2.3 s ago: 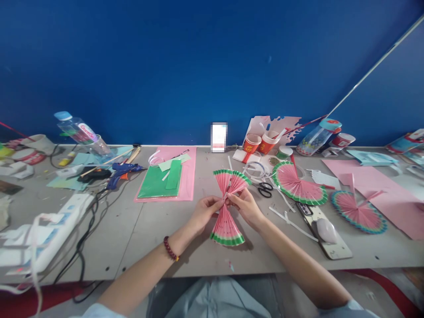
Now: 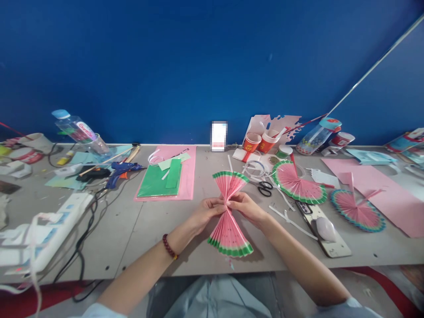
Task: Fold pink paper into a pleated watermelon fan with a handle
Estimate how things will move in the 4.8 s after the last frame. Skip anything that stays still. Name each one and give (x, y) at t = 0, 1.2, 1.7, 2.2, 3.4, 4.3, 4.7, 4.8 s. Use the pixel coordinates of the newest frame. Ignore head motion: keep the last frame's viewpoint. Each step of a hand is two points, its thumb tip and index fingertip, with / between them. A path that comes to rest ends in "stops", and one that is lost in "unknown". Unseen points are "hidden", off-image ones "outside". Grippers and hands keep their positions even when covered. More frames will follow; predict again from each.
pleated pink and green watermelon paper bundle: (226, 205) (221, 215) (219, 211) (220, 207) stops
left hand: (229, 207)/(229, 206) (218, 195)/(214, 179) (210, 191)/(207, 180) (211, 186)/(208, 181) (212, 186)/(207, 177) (208, 185)/(206, 179) stops
right hand: (226, 203)/(222, 200) (219, 215)/(219, 212) (219, 208)/(218, 196) (221, 205)/(218, 199) stops

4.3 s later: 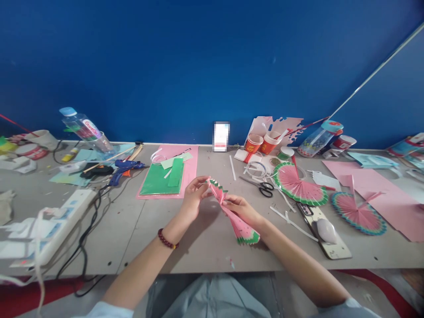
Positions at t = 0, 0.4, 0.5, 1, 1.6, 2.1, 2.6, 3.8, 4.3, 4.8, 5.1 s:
pleated pink and green watermelon paper bundle: (223, 205) (222, 207) (223, 207) (222, 209) (224, 208) (223, 207) (224, 213) (230, 197) (230, 195) (228, 201) (226, 204)
left hand: (210, 184)/(208, 178) (211, 184)/(211, 177) (211, 184)/(211, 178) (213, 185)/(211, 180) (218, 191)/(219, 187) (218, 191)/(216, 186) (221, 194)/(217, 188) (234, 215)/(235, 206) (237, 216)/(238, 209) (231, 203)/(234, 212) (228, 207)/(234, 220)
right hand: (223, 204)/(219, 202) (223, 205)/(217, 199) (223, 205)/(218, 199) (222, 207)/(221, 212) (226, 206)/(226, 212) (224, 204)/(225, 212) (226, 212)/(224, 215) (230, 195)/(229, 198) (230, 193)/(229, 196) (228, 198)/(227, 202) (227, 199)/(228, 204)

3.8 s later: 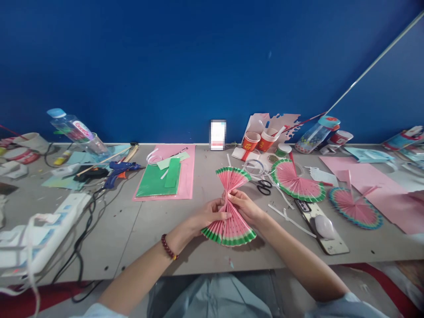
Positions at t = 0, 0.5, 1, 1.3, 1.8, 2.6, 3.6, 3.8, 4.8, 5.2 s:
pleated pink and green watermelon paper bundle: (227, 196) (227, 195) (226, 201) (224, 204) (224, 204) (215, 200) (204, 197) (206, 195) (210, 195) (210, 195)
white card wound with red thread: (244, 155) (244, 155) (244, 155) (244, 155) (244, 155) (244, 155) (216, 186) (217, 191) (213, 186) (213, 186)
left hand: (232, 214)/(233, 205) (234, 216)/(236, 208) (229, 203)/(232, 211) (226, 207)/(232, 219) (227, 200)/(228, 220) (220, 195)/(224, 209) (203, 192)/(213, 198) (206, 192)/(215, 196) (210, 193)/(218, 198) (210, 193)/(218, 198)
right hand: (228, 195)/(227, 198) (227, 192)/(227, 195) (225, 197)/(224, 202) (225, 198)/(226, 204) (224, 197)/(227, 201) (251, 154)/(255, 156) (225, 190)/(226, 189) (224, 200)/(225, 191) (234, 181)/(234, 183) (240, 183)/(237, 184)

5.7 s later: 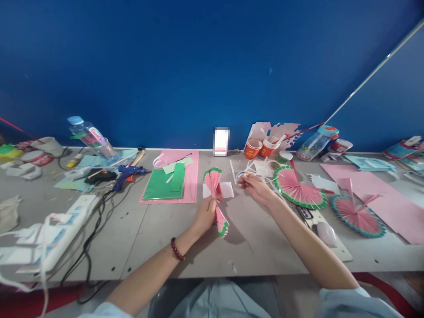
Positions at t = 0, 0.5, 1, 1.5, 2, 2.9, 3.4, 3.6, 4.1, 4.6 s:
pleated pink and green watermelon paper bundle: (215, 200) (216, 199) (215, 199) (216, 198) (212, 196) (214, 196) (213, 195) (214, 195) (225, 205) (223, 217)
left hand: (215, 199)/(222, 203) (216, 198)/(223, 205) (216, 198)/(223, 205) (220, 196)/(225, 203) (217, 191)/(217, 203) (217, 194)/(215, 207) (215, 197)/(214, 206) (216, 197)/(215, 207) (211, 187)/(217, 199) (217, 194)/(211, 190)
right hand: (242, 176)/(244, 178) (243, 171)/(244, 162) (259, 155)/(256, 150) (227, 181)/(221, 178) (220, 188)/(218, 191) (216, 194)/(218, 193) (214, 194)/(216, 193) (216, 194)/(216, 199) (225, 207)/(223, 204) (222, 218)/(224, 218)

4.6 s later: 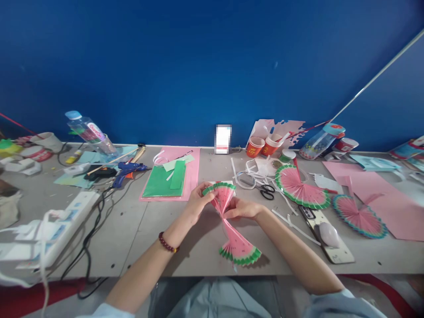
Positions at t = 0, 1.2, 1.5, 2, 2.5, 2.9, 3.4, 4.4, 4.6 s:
pleated pink and green watermelon paper bundle: (223, 216) (224, 210) (227, 201) (229, 199) (227, 200) (226, 199) (224, 196) (219, 196) (219, 195)
right hand: (223, 217)/(225, 216) (225, 209)/(225, 209) (228, 198)/(229, 200) (230, 200)/(229, 201) (228, 202)/(230, 204) (226, 200)/(228, 204) (223, 194)/(223, 199) (226, 193)/(222, 196) (225, 196)/(221, 193)

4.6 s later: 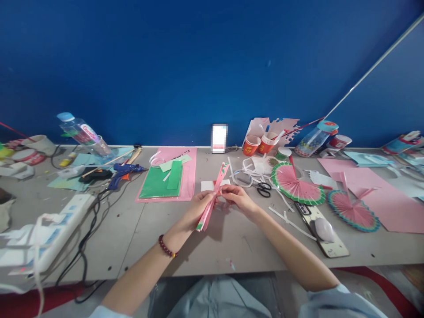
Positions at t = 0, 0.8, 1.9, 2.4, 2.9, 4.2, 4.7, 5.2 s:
pleated pink and green watermelon paper bundle: (215, 194) (214, 192) (216, 194) (225, 218) (218, 204) (203, 193) (206, 198) (201, 188)
right hand: (222, 195)/(218, 192) (225, 192)/(223, 190) (222, 193)/(222, 196) (224, 197)/(228, 198) (223, 199)/(223, 203) (227, 191)/(232, 193) (231, 187)/(238, 191) (227, 198)/(229, 205)

